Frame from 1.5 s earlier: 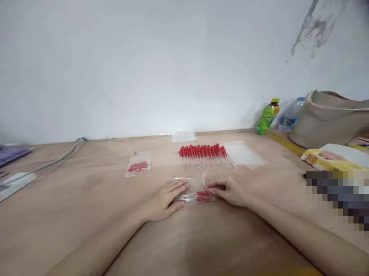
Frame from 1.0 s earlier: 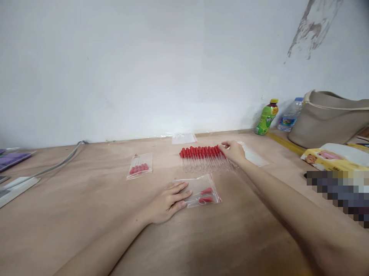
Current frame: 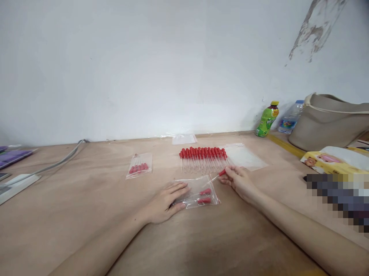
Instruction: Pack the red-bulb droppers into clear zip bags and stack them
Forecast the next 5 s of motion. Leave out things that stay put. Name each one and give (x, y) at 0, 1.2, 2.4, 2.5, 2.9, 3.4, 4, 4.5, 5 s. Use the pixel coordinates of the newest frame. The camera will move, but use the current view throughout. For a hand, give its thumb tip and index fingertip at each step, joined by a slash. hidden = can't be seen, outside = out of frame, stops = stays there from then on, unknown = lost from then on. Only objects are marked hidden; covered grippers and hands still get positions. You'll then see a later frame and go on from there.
red-bulb dropper: (217, 177) (196, 192) (196, 192) (196, 192) (196, 192) hidden hidden hidden hidden
red-bulb dropper: hidden hidden (219, 153) (225, 162) (215, 177) (199, 188) (196, 185) stops
red-bulb dropper: hidden hidden hidden hidden hidden hidden hidden (218, 157) (227, 165)
right hand: (224, 167)/(227, 169) (208, 188)/(206, 190) (221, 140)/(221, 142) (230, 146)/(231, 149) (223, 168)/(224, 170) (209, 184)/(207, 184) (218, 157)/(218, 158) (214, 156)/(216, 158) (225, 160)/(229, 153)

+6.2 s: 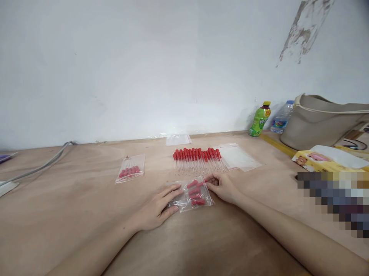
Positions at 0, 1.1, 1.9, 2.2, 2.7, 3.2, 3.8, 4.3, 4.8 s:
clear zip bag: (190, 195) (188, 199) (159, 184) (156, 172) (151, 165) stops
clear zip bag: hidden hidden hidden (234, 153) (234, 156) (224, 149) (166, 196) (172, 195) (182, 198)
left hand: (177, 207)/(185, 191) (177, 199)/(181, 185) (163, 199)/(166, 193) (152, 185)/(161, 179) (147, 174)/(152, 166) (151, 176)/(153, 163) (167, 187)/(171, 175) (179, 216)/(190, 201) (181, 210)/(189, 197)
right hand: (205, 184)/(204, 182) (196, 188)/(201, 189) (216, 173)/(216, 174) (233, 161)/(234, 156) (238, 160)/(235, 163) (232, 154)/(228, 149) (206, 166)/(204, 167) (222, 154)/(223, 156) unknown

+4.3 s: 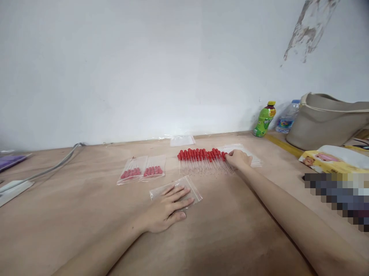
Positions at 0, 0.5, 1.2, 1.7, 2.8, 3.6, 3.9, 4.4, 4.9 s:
clear zip bag: (178, 195) (188, 197) (192, 197) (193, 195) (196, 198) (201, 193) stops
red-bulb dropper: (227, 161) (224, 166) (217, 178) (209, 192) (204, 200) (204, 206) stops
left hand: (185, 215)/(195, 200) (186, 210)/(194, 197) (191, 212)/(199, 193) (194, 213)/(202, 194) (193, 215)/(201, 196) (190, 214)/(198, 198) (188, 212)/(198, 202) stops

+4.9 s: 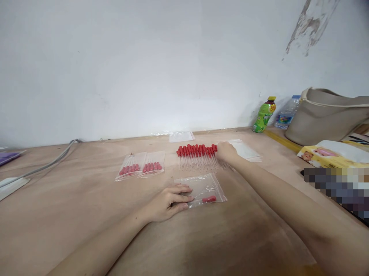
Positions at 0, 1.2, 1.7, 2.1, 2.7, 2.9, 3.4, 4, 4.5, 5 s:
red-bulb dropper: (221, 155) (227, 172) (215, 187) (205, 192) (204, 196) stops
red-bulb dropper: hidden hidden hidden hidden (226, 157) (226, 157) (225, 164) (221, 176) (210, 189) (204, 191)
left hand: (188, 207)/(196, 198) (187, 207)/(197, 195) (187, 208)/(196, 190) (187, 208)/(197, 191) (188, 207)/(197, 194) (188, 206)/(198, 195) (188, 207)/(197, 195) (189, 208)/(197, 195) (189, 208)/(196, 188) (188, 208)/(197, 192)
right hand: (218, 154)/(218, 152) (228, 168)/(231, 162) (222, 188)/(217, 184) (216, 193)/(211, 189) (222, 171)/(221, 172) (226, 155)/(228, 153) unknown

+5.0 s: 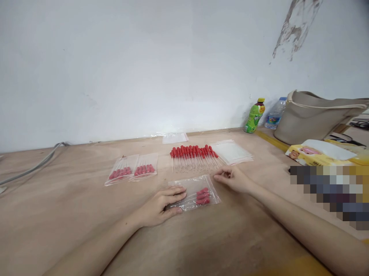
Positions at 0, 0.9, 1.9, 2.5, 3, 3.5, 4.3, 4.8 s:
red-bulb dropper: hidden (225, 154) (201, 190) (194, 192) (194, 192) (194, 192) hidden hidden
red-bulb dropper: hidden (216, 157) (216, 157) (216, 157) (217, 154) (220, 169) (197, 185) (192, 188)
right hand: (215, 177)/(214, 178) (222, 154)/(222, 151) (212, 185)/(207, 187) (216, 167)/(217, 168) (216, 156)/(218, 149) (219, 167)/(227, 162) (206, 181)/(208, 182) (209, 175)/(206, 176)

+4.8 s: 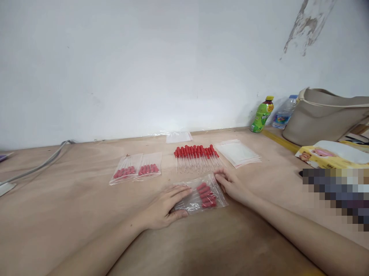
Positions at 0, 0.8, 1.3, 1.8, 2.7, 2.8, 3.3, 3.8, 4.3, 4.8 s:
clear zip bag: (199, 194) (197, 174) (163, 175) (162, 162) stops
clear zip bag: hidden hidden hidden (234, 150) (188, 176) (182, 189) (196, 206) (193, 210) (185, 194) (187, 192)
left hand: (187, 213)/(195, 191) (176, 188)/(176, 172) (168, 173)/(167, 165) (165, 165)/(163, 160) (165, 173)/(164, 165) (162, 174)/(160, 165) (185, 212)/(199, 204) (189, 209)/(196, 198) (181, 211)/(197, 202) (184, 206)/(195, 199)
right hand: (214, 176)/(211, 177) (213, 171)/(209, 170) (184, 185)/(187, 185) (232, 158)/(235, 156) (201, 193)/(197, 194) (200, 199)/(196, 201) (205, 187)/(200, 188) (199, 191)/(201, 185) (202, 195)/(204, 185) (204, 191)/(206, 188)

